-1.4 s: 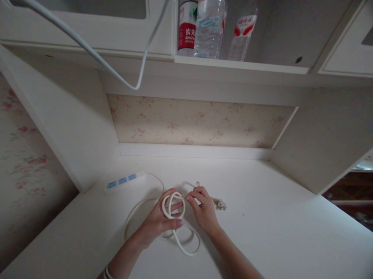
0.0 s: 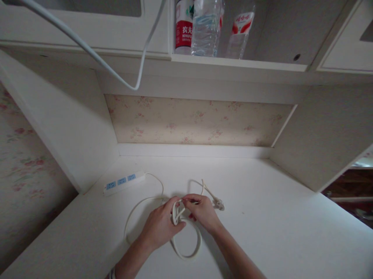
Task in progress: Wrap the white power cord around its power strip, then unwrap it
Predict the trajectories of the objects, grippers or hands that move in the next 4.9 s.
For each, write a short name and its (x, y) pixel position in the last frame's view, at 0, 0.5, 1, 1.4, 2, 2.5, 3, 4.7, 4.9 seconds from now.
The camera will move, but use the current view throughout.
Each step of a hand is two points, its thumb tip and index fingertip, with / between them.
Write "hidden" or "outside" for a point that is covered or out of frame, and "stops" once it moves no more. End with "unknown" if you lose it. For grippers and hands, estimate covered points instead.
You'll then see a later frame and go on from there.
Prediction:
white power cord with plug: (178, 215) (175, 213) (177, 209) (178, 211) (181, 209) (181, 210) (181, 210) (193, 184) (209, 187)
left hand: (182, 224)/(182, 200) (179, 203)/(175, 196) (170, 194)/(178, 195) (176, 206)/(181, 197) (180, 238)/(177, 255) (174, 238)/(179, 252) (177, 210)/(181, 204) unknown
right hand: (185, 200)/(182, 202) (194, 194)/(189, 192) (201, 189)/(194, 188) (199, 192)/(193, 186) (203, 190)/(198, 184) (204, 194)/(198, 188) (195, 197)/(190, 195) (273, 188)/(267, 180) (242, 193)/(239, 183)

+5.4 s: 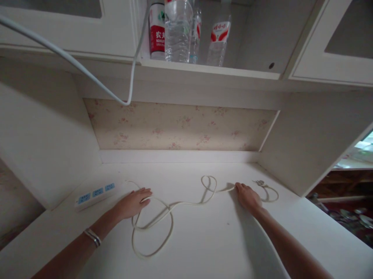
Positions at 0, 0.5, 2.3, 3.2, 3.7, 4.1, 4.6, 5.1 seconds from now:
white power strip with blue sockets: (99, 195) (99, 195) (99, 195) (99, 195) (60, 197) (73, 206) (61, 254) (138, 212)
white power cord with plug: (186, 203) (189, 194) (185, 153) (177, 160) (177, 160) (177, 160) (189, 170) (189, 171)
left hand: (148, 200)/(153, 195) (133, 175)/(131, 175) (131, 178)/(128, 182) (153, 223)/(156, 225) (83, 196)/(73, 194) (85, 206)/(82, 211) (121, 247)/(142, 209) (146, 220)/(157, 193)
right hand: (239, 189)/(237, 188) (261, 189)/(258, 183) (197, 179)/(197, 183) (143, 241)/(143, 255) (140, 244)/(141, 255) (143, 227)/(143, 228) (165, 186)/(167, 174) (158, 224)/(167, 224)

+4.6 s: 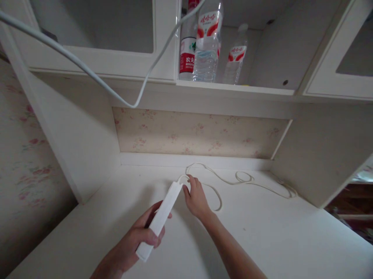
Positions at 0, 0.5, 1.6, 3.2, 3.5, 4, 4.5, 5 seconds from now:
white power strip with blue sockets: (160, 219) (178, 203) (179, 215) (182, 225) (181, 206) (195, 245) (186, 214) (190, 224)
white power cord with plug: (213, 173) (216, 173) (216, 178) (221, 194) (232, 207) (233, 214) (233, 204) (234, 193)
left hand: (157, 236)/(169, 206) (170, 217)/(178, 193) (177, 221)/(183, 195) (179, 233)/(187, 203) (177, 214)/(181, 195) (193, 255)/(202, 233) (186, 224)/(185, 197) (184, 227)/(190, 214)
right hand: (185, 188)/(185, 177) (183, 221)/(190, 223) (190, 212)/(189, 220) (192, 210)/(195, 222) (195, 222)/(200, 232) (197, 194)/(203, 205) unknown

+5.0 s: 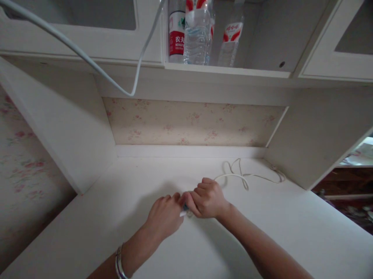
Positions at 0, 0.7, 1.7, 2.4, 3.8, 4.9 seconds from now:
white power strip with blue sockets: (185, 209) (174, 188) (181, 204) (175, 201) (172, 200) (188, 210)
white power cord with plug: (221, 177) (203, 195) (195, 200) (190, 200) (193, 206) (196, 206)
left hand: (179, 212)/(184, 200) (171, 197)/(171, 186) (180, 213)/(178, 198) (182, 203)/(173, 195) (180, 198)/(175, 195) (179, 219)/(185, 201)
right hand: (187, 195)/(196, 202) (192, 201)/(194, 210) (192, 193)/(198, 202) (199, 199)/(208, 209) (211, 219)/(218, 229) (199, 193)/(198, 202)

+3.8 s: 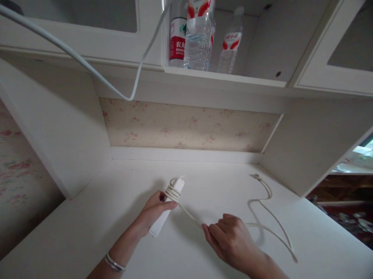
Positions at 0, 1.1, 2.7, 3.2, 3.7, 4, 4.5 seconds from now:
white power strip with blue sockets: (167, 206) (183, 217) (196, 237) (179, 207) (166, 207) stops
white power cord with plug: (189, 213) (192, 212) (204, 233) (186, 203) (172, 199) (171, 197) (172, 194)
left hand: (176, 204)/(171, 201) (174, 227)/(181, 208) (188, 250)/(193, 238) (176, 218)/(177, 209) (168, 212)/(165, 205) (168, 210)/(165, 204) (167, 206)/(165, 197)
right hand: (207, 227)/(214, 239) (196, 199)/(194, 209) (191, 186)/(195, 198) (188, 209)/(189, 215) (181, 215)/(185, 227) (190, 204)/(194, 219) (199, 199)/(204, 213)

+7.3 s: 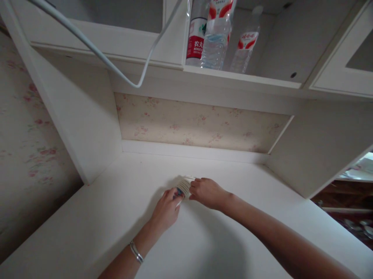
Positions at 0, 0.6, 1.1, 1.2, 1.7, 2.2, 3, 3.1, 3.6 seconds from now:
white power strip with blue sockets: (183, 189) (184, 191) (195, 207) (198, 208) (187, 187) (183, 191) (185, 197) (185, 197) (190, 199)
white power cord with plug: (185, 187) (185, 187) (202, 205) (205, 208) (191, 185) (187, 190) (188, 189) (191, 188) (194, 186)
left hand: (178, 204)/(185, 197) (176, 207)/(184, 197) (187, 222)/(192, 215) (188, 223)/(192, 216) (181, 200)/(183, 189) (177, 203)/(178, 188) (179, 212)/(183, 200) (180, 214)/(183, 199) (189, 224)/(192, 207)
right hand: (190, 199)/(194, 195) (168, 169)/(177, 167) (183, 170)/(190, 172) (187, 171)/(194, 177) (193, 198)/(190, 202) (183, 213)/(181, 215) (182, 196)/(181, 190) (182, 195)/(183, 184) (193, 199)/(192, 187)

